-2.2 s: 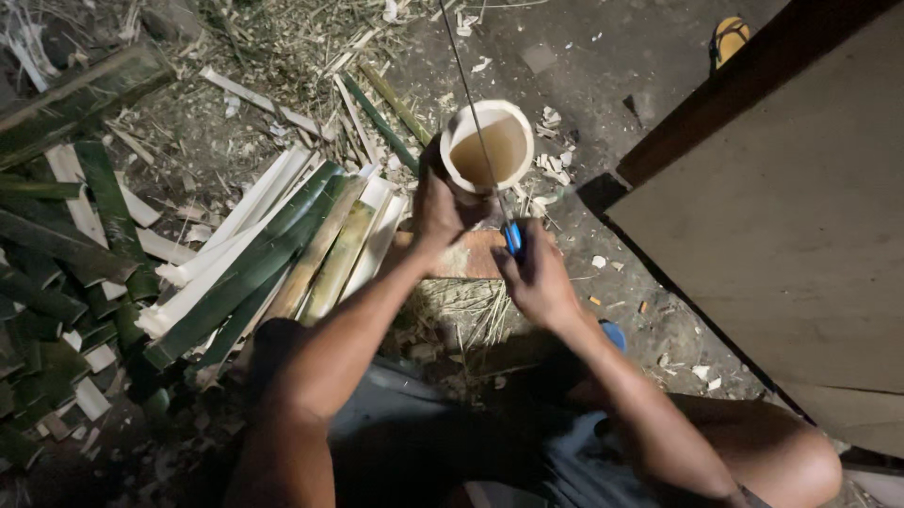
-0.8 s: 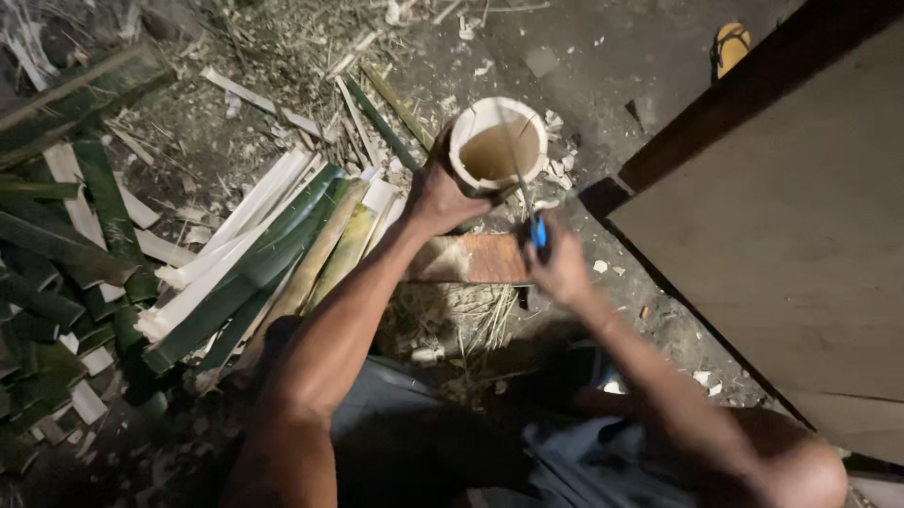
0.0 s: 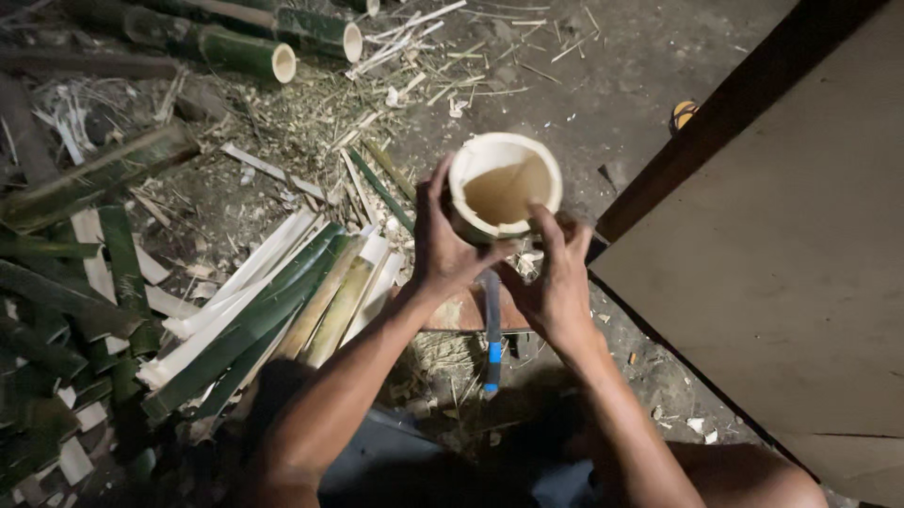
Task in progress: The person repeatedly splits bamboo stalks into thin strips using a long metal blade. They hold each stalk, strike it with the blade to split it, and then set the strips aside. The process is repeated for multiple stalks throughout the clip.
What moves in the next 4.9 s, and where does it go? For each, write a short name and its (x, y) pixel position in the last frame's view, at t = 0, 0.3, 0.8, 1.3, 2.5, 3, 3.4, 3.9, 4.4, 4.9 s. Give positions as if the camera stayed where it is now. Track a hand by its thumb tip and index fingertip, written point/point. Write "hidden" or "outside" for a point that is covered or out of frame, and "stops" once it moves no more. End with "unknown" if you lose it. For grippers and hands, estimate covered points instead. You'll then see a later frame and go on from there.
hollow green bamboo stalk: (497, 200) (451, 245) (438, 247) (437, 245) (395, 224) (400, 228) (443, 242) (437, 228) (438, 244) (459, 249)
bunch of split bamboo strips: hidden hidden (494, 259) (527, 328) (580, 329) (570, 312) (498, 271) (523, 331) (491, 329) (479, 317)
left hand: (524, 254)/(447, 157) (505, 226)/(516, 167) (480, 166)/(478, 162) (459, 180)/(461, 177) (326, 155)/(329, 159) (332, 137)/(342, 170) (483, 178)/(476, 170) (431, 178)/(441, 188) (468, 199)/(471, 190) (508, 202)/(490, 200)
right hand: (501, 271)/(539, 212) (460, 256)/(500, 201) (466, 258)/(491, 240) (525, 322)/(548, 302) (664, 280)/(664, 295) (609, 290)/(611, 297) (473, 248)/(507, 212) (535, 299)/(583, 277) (505, 280)/(539, 239) (486, 264)/(525, 235)

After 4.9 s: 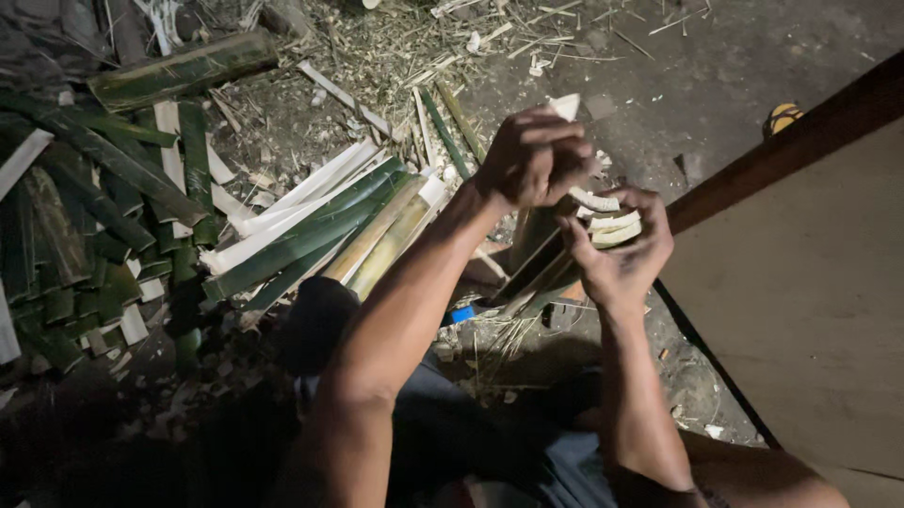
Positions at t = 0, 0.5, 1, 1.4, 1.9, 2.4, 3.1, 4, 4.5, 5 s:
long metal blade with blue handle: (483, 306) (483, 306) (483, 306) (483, 306) (489, 302) (495, 294) (601, 165) (560, 254) (521, 252) (552, 260)
hollow green bamboo stalk: (538, 205) (529, 204) (413, 110) (394, 82) (493, 188) (486, 193) (501, 215) (508, 208) (501, 218) (533, 192)
bunch of split bamboo strips: (562, 261) (567, 275) (433, 246) (352, 250) (314, 249) stops
left hand: (601, 164)/(580, 162) (527, 169)/(541, 165) (348, 51)/(320, 83) (356, 75)/(335, 96) (523, 148)/(475, 133) (542, 162)/(515, 128) (538, 218)/(519, 191) (523, 68)/(518, 58) (574, 186)/(551, 168) (601, 174)/(582, 144)
right hand: (564, 223)/(610, 201) (602, 237)/(638, 233) (626, 207)/(615, 220) (447, 191)/(442, 196) (510, 274)/(507, 277) (485, 280)/(482, 282) (575, 252)/(595, 207) (550, 256)/(564, 242) (524, 293)/(516, 279) (542, 273)/(554, 260)

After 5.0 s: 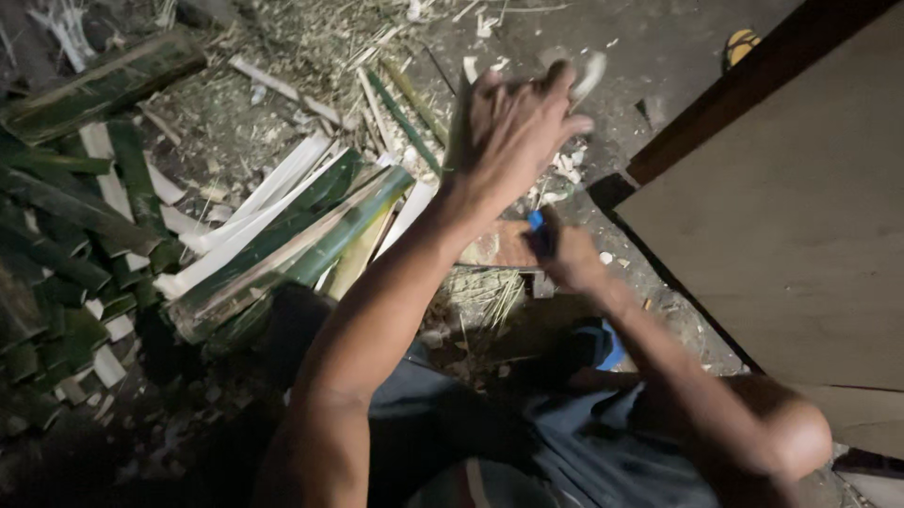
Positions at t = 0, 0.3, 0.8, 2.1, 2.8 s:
long metal blade with blue handle: (534, 217) (460, 98) hidden (449, 247) (449, 247)
hollow green bamboo stalk: (506, 148) (488, 166) (476, 174) (399, 214) (438, 168)
pale split bamboo strip: hidden hidden hidden (322, 207) (258, 148)
left hand: (573, 120)/(550, 89) (550, 145)/(534, 118) (515, 161)/(499, 142) (433, 258)/(391, 182) (464, 92)/(446, 115)
right hand: (526, 231)/(536, 215) (505, 237)/(513, 222) (470, 267)/(488, 245) (431, 144)/(419, 153) (467, 151)/(471, 140)

